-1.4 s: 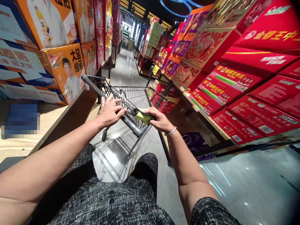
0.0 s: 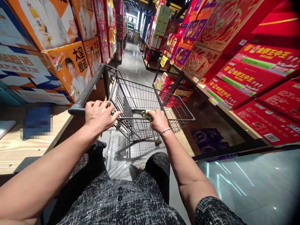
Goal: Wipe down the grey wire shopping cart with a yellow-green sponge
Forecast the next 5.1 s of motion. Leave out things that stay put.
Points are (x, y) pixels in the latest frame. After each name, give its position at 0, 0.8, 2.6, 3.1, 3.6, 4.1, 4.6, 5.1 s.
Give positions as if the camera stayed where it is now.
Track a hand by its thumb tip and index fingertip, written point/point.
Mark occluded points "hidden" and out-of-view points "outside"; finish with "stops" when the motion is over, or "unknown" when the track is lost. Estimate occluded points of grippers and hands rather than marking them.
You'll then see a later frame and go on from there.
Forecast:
grey wire shopping cart: (138, 114) (131, 109) (139, 116) (140, 115) (142, 114) (142, 112) (141, 111) (143, 113)
yellow-green sponge: (148, 114) (135, 110) (141, 80) (146, 113) (149, 100) (156, 93) (145, 122) (129, 113)
left hand: (120, 111)/(117, 108) (106, 99)/(93, 78) (116, 85)/(106, 72) unknown
right hand: (153, 119)/(147, 114) (139, 115)/(135, 108) (146, 84)/(142, 79) (152, 113)/(147, 110) (153, 102)/(149, 98) (154, 97)/(153, 94) (145, 127)/(143, 123) (129, 118)/(127, 109)

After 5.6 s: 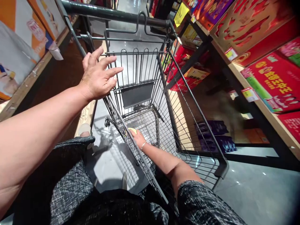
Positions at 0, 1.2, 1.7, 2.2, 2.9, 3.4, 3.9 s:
yellow-green sponge: (132, 131) (151, 129) (132, 129) (139, 135) (181, 121) (163, 132) (134, 148)
left hand: (120, 79)/(125, 70) (122, 78)/(124, 72) (132, 101)/(134, 94) (127, 92)/(134, 86) (135, 105)/(140, 93) (138, 116)/(139, 112) (137, 116)/(137, 109)
right hand: (133, 139)/(127, 135) (154, 139)/(148, 130) (136, 136)/(131, 121) (146, 143)/(138, 135) (178, 129)/(175, 121) unknown

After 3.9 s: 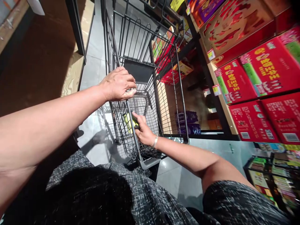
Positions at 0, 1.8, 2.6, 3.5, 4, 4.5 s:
grey wire shopping cart: (143, 94) (141, 93) (141, 89) (139, 91) (139, 92) (136, 90)
yellow-green sponge: (130, 122) (128, 134) (112, 133) (140, 138) (157, 141) hidden
left hand: (136, 93)/(135, 89) (115, 85)/(127, 75) (115, 85)/(126, 75) (115, 86)/(124, 77) (115, 85)/(123, 78) (115, 84)/(122, 81)
right hand: (137, 128)/(134, 109) (128, 131)/(124, 131) (116, 131)/(111, 134) unknown

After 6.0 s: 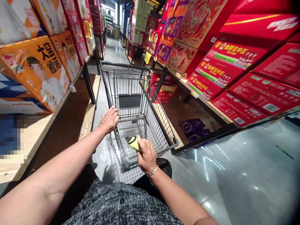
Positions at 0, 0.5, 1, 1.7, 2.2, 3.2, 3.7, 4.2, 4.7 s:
grey wire shopping cart: (134, 112) (132, 110) (128, 108) (134, 112) (131, 123) (138, 122) (142, 118) stops
yellow-green sponge: (134, 143) (148, 133) (152, 109) (165, 112) (171, 112) (83, 119) (116, 120) (112, 109) (139, 120)
left hand: (118, 117)/(120, 117) (127, 117)/(127, 114) (144, 123)/(141, 112) (93, 93)/(91, 87) (98, 112)/(99, 106) (52, 113)/(88, 107) (94, 124)/(95, 108) (95, 118)/(95, 113) (101, 120)/(108, 104)
right hand: (141, 151)/(138, 138) (155, 138)/(150, 129) (153, 112)/(155, 105) (165, 114)/(168, 108) (170, 116)/(174, 108) (89, 130)/(75, 129) (120, 128)/(112, 128) (119, 118)/(113, 106) (143, 125)/(135, 121)

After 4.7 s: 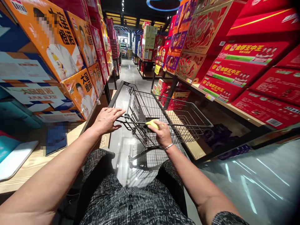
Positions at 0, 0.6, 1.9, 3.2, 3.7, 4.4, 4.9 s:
grey wire shopping cart: (154, 120) (157, 120) (161, 117) (159, 117) (160, 115) (157, 114) (155, 116)
yellow-green sponge: (152, 124) (137, 120) (137, 123) (148, 138) (147, 118) (143, 115) (163, 120)
left hand: (121, 125)/(126, 111) (120, 125)/(127, 113) (124, 121)/(130, 108) (126, 110)/(122, 113) (127, 109)/(130, 106) (131, 118)/(132, 114) (131, 115)/(130, 115)
right hand: (156, 129)/(149, 126) (144, 128)/(138, 115) (137, 132)/(131, 128) (147, 143)/(144, 141) (145, 125)/(141, 120) (145, 123)/(140, 116) (168, 122)/(163, 118)

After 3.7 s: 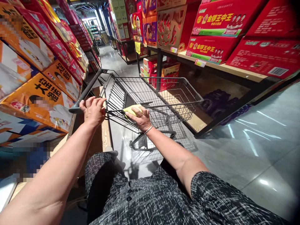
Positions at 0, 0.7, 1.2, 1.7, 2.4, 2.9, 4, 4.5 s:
grey wire shopping cart: (143, 104) (141, 103) (139, 107) (135, 108) (125, 112) stops
yellow-green sponge: (132, 111) (126, 110) (151, 107) (172, 107) (135, 122) (142, 134) (135, 128) (137, 114)
left hand: (105, 108)/(108, 103) (115, 116)/(114, 112) (113, 113)/(113, 114) (104, 114)/(104, 116) (111, 125)/(112, 114) (113, 127)/(114, 115) (112, 127)/(115, 115) (109, 127)/(114, 115)
right hand: (133, 118)/(126, 115) (132, 116)/(123, 111) (156, 108)/(150, 105) (178, 112)/(171, 104) (138, 129)/(131, 127) (146, 135)/(140, 133) (140, 131)/(132, 129) (144, 116)/(135, 113)

